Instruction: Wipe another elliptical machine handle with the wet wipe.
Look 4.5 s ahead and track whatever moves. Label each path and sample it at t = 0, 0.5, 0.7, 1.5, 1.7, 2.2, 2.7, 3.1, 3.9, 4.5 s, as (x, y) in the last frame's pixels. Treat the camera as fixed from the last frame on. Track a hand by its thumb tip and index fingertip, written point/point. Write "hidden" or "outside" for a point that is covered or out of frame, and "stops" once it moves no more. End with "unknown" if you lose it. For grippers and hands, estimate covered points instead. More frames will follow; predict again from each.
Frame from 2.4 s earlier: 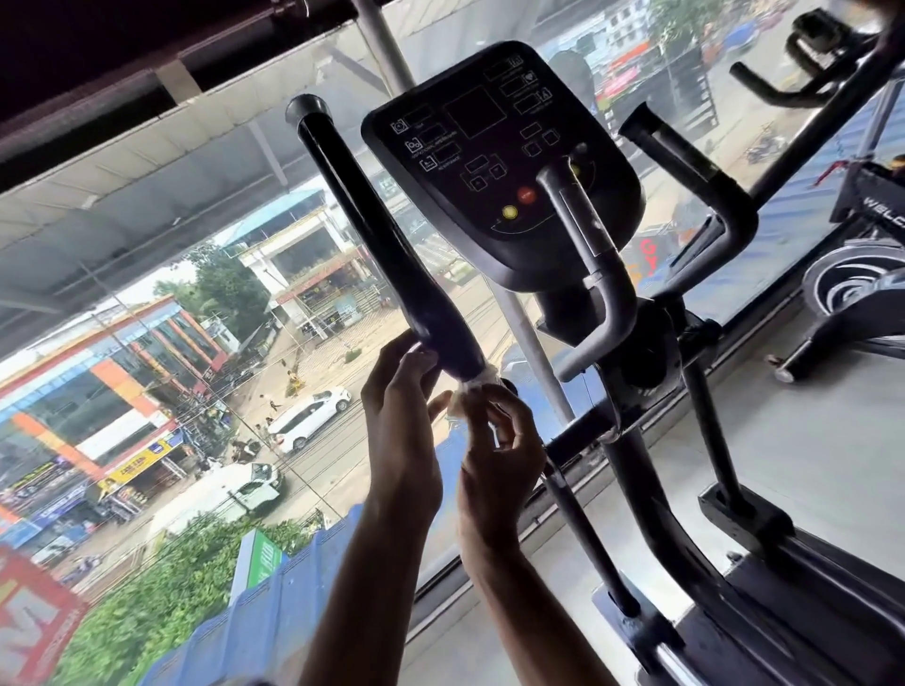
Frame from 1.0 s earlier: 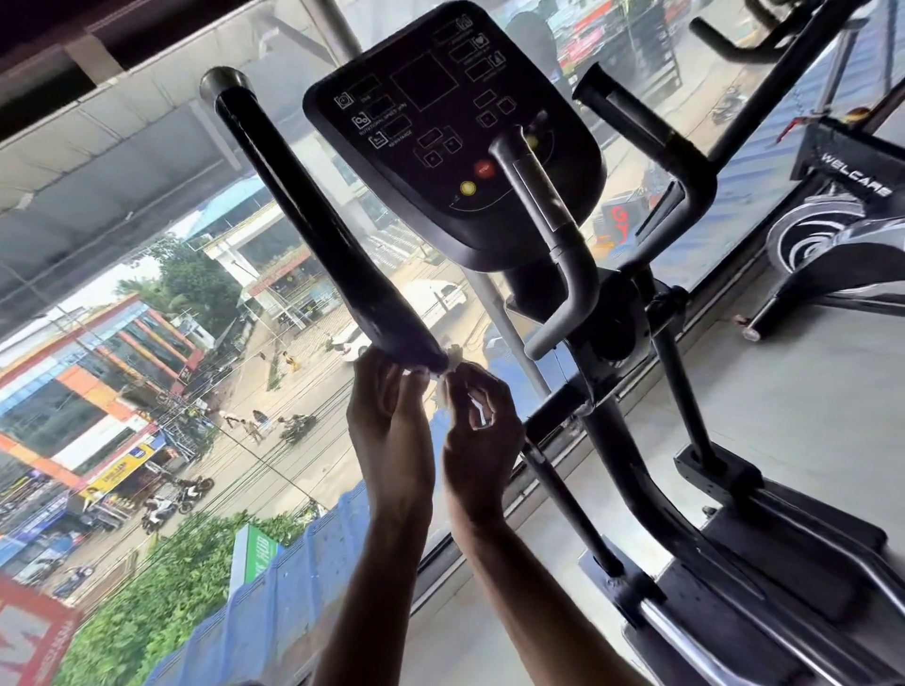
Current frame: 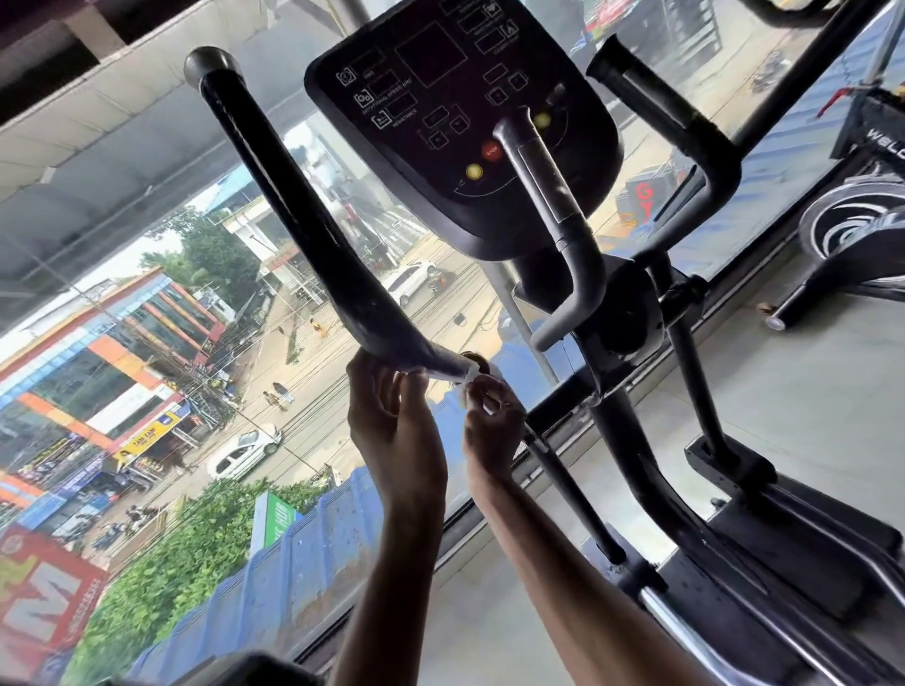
small white wet wipe: (471, 378) (478, 366) (481, 368) (463, 354) (466, 354) (450, 345) (455, 346) (449, 343) (388, 299) (300, 170)
left hand: (421, 373)/(410, 349) (429, 365)/(419, 359) (427, 364)/(417, 355) (416, 366)/(415, 356) (416, 364)/(414, 353) (421, 360)/(418, 352) (402, 357)/(395, 350) (393, 352)/(380, 340) (371, 307)/(317, 284) (329, 219)/(300, 202)
right hand: (473, 379)/(467, 373) (482, 371)/(474, 373) (481, 366)/(474, 372) (479, 351)/(463, 350) (477, 349)/(464, 346) (467, 346)/(450, 342) (469, 347)/(455, 338) (465, 341)/(449, 335) (408, 306)/(393, 295) (315, 178)/(306, 168)

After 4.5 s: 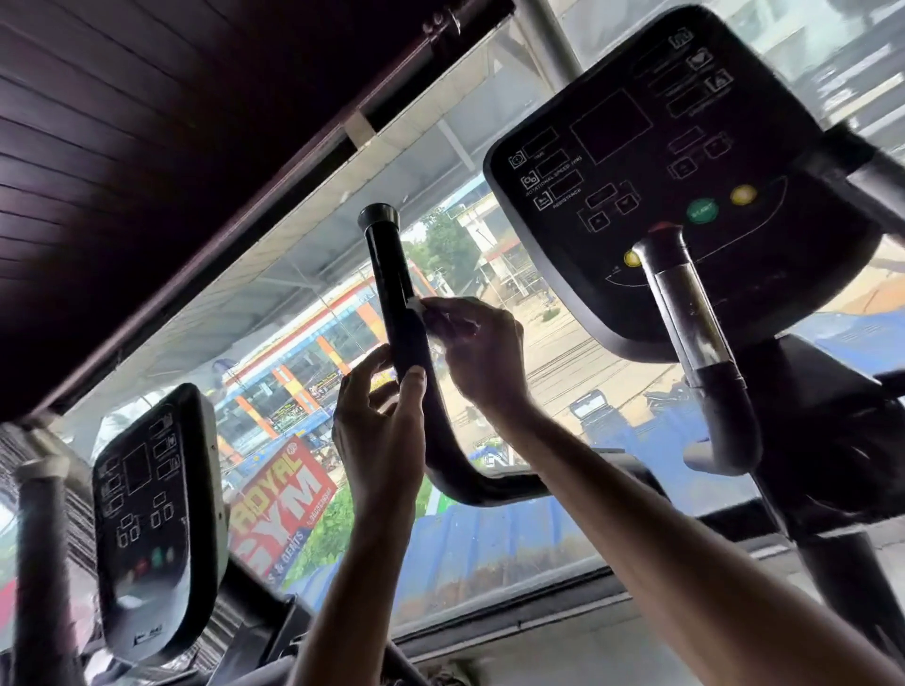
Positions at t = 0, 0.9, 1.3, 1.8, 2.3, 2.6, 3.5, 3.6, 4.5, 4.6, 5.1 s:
small white wet wipe: (416, 307) (396, 221) (369, 280) (374, 317) (383, 325) (358, 239) (395, 331) (389, 331) (406, 436) (415, 483) (401, 477)
left hand: (415, 370)/(401, 347) (402, 321)/(390, 298) (397, 349)/(390, 330) (392, 367)/(386, 339) (393, 373)/(399, 346) (390, 371)/(393, 341) (410, 463)/(445, 466) (411, 475)/(449, 464) (424, 500)/(446, 470) (428, 506)/(446, 485) (423, 508)/(391, 484)
right hand: (427, 313)/(421, 304) (403, 234)/(396, 226) (382, 277)/(373, 284) (385, 317)/(378, 324) (386, 311)/(375, 315) (376, 239)/(369, 245) (384, 312)/(393, 324) (382, 318)/(393, 331) (422, 436)/(420, 452) (413, 464)/(426, 474) (402, 481)/(392, 472)

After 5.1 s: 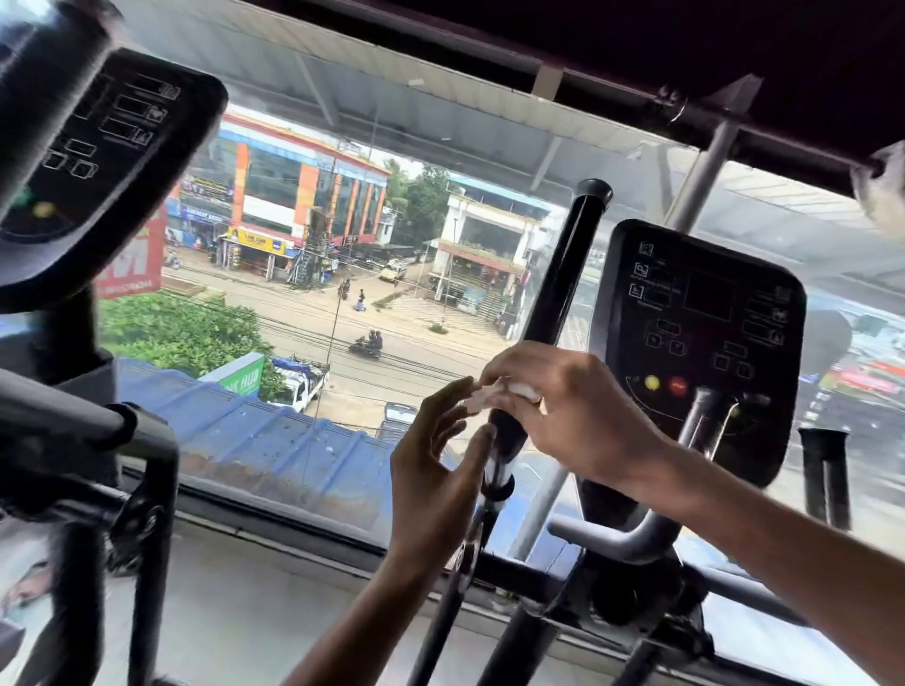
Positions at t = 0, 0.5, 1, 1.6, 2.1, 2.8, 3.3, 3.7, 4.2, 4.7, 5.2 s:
small white wet wipe: (498, 393) (491, 400) (471, 382) (480, 442) (487, 455) (481, 459) (485, 461) (488, 449) (480, 464) (480, 469) (488, 489)
left hand: (486, 426)/(477, 388) (489, 404)/(483, 403) (471, 397)/(479, 391) (469, 458)/(478, 441) (474, 462)/(480, 444) (475, 461)/(483, 453) (475, 469)/(481, 457) (479, 458)/(488, 446) (478, 463)/(486, 457) (477, 481)/(484, 466) (487, 500)/(488, 485)
right hand: (496, 396)/(492, 383) (507, 418)/(510, 394) (570, 415)/(573, 399) (505, 464)/(521, 441) (494, 463)/(521, 451) (505, 472)/(522, 469) stops

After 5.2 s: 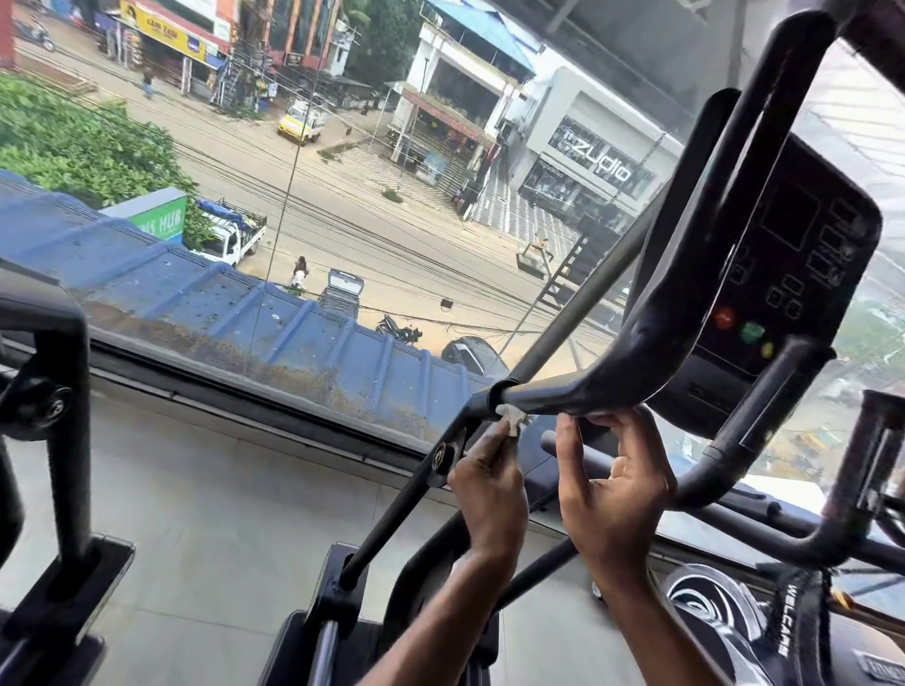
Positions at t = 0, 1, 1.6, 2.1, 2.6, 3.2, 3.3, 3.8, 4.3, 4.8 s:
small white wet wipe: (512, 417) (553, 379) (528, 411) (633, 514) (756, 519) (790, 384) (814, 357) (808, 355) (771, 354) (725, 396)
left hand: (510, 429)/(512, 412) (544, 378)/(567, 369) (519, 432)/(530, 442) (638, 520)/(629, 526) (748, 500)/(741, 506) (731, 440)/(746, 439) (738, 441)/(760, 441) (732, 446)/(742, 428) (715, 447)/(742, 441) (722, 455)/(752, 448)
right hand: (569, 417)/(582, 411) (571, 418)/(585, 405) (564, 443)/(589, 407) (640, 529)/(655, 524) (759, 530)/(769, 534) (811, 399)/(815, 391) (828, 378)/(831, 369) (808, 377)/(814, 365) (791, 363)/(790, 363) (763, 385)/(756, 399)

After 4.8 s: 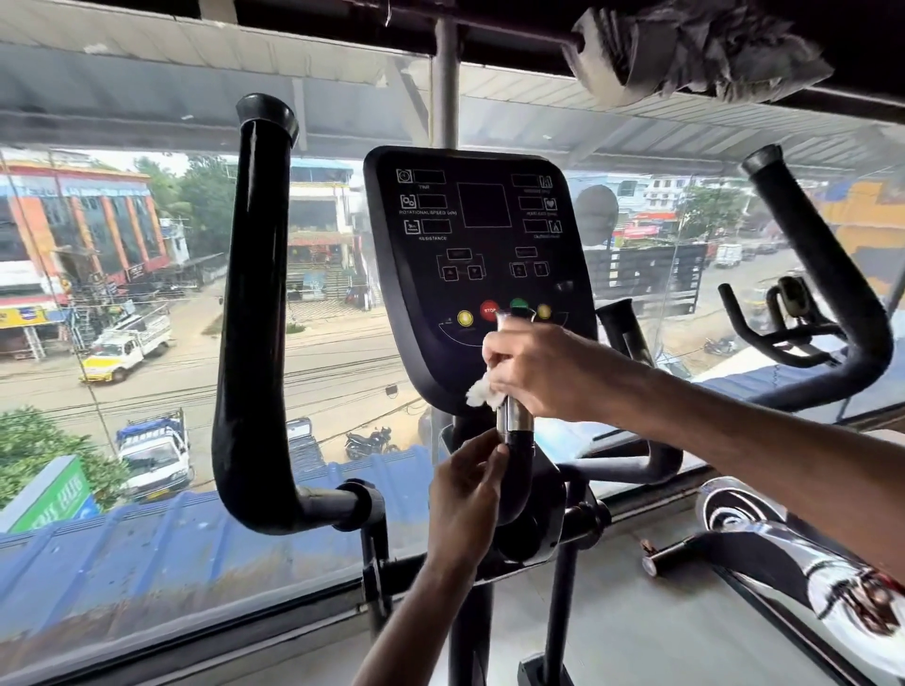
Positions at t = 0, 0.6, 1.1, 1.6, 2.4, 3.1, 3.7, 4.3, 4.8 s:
small white wet wipe: (484, 392) (491, 434) (520, 343) (500, 359) (520, 313) (510, 464) (508, 515) (510, 522) (452, 527)
left hand: (505, 447)/(514, 428) (511, 460)/(518, 468) (511, 447)/(525, 450) (514, 445)/(513, 462) (515, 450)/(526, 459) (498, 444)/(522, 457) (499, 450)/(503, 444) (507, 496)/(520, 489) (497, 516)/(506, 500)
right hand: (505, 364)/(506, 379) (517, 421)/(516, 416) (536, 355)/(534, 346) (519, 374)/(519, 369) (533, 330)/(535, 329) (520, 486)/(534, 476) (511, 525)/(515, 521) (495, 529)/(505, 527) (457, 518)/(470, 519)

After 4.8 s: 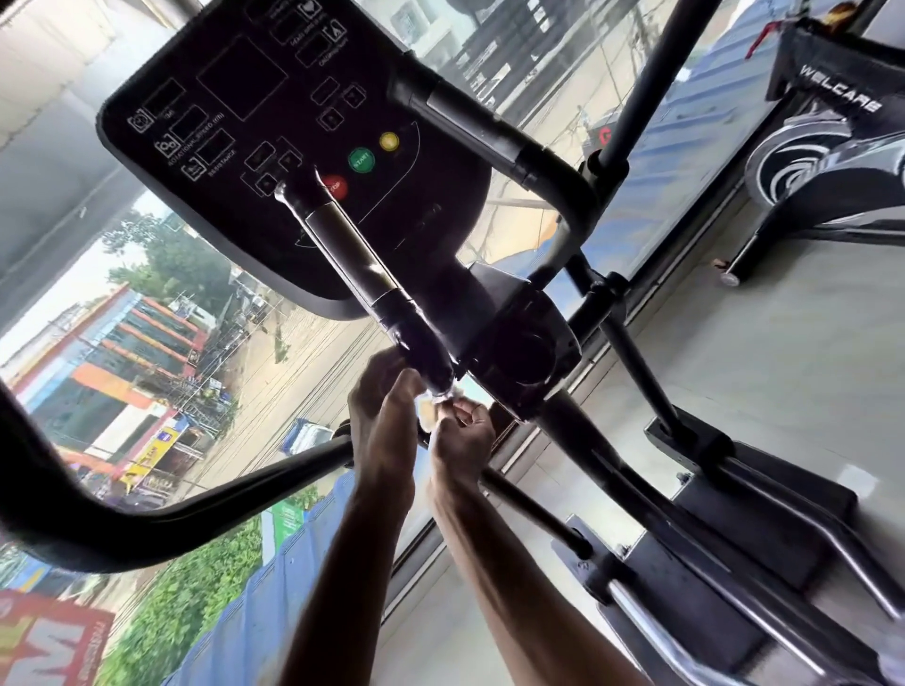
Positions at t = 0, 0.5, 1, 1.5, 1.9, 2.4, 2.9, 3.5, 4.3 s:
small white wet wipe: (434, 409) (456, 378) (448, 386) (449, 389) (449, 386) (454, 385) (431, 338) (391, 337) (390, 338)
left hand: (421, 389)/(431, 366) (431, 382)/(428, 367) (433, 380)/(432, 366) (433, 382)/(434, 367) (434, 384)/(435, 369) (426, 384)/(429, 367) (412, 369)/(424, 360) (371, 375)/(421, 356) (376, 371)/(425, 354)
right hand: (436, 398)/(444, 392) (452, 391)/(458, 381) (452, 392)/(450, 383) (453, 392)/(454, 382) (452, 386)/(448, 383) (443, 395)/(446, 393) (447, 350)/(445, 329) (403, 349)/(396, 334) (420, 340)/(403, 321)

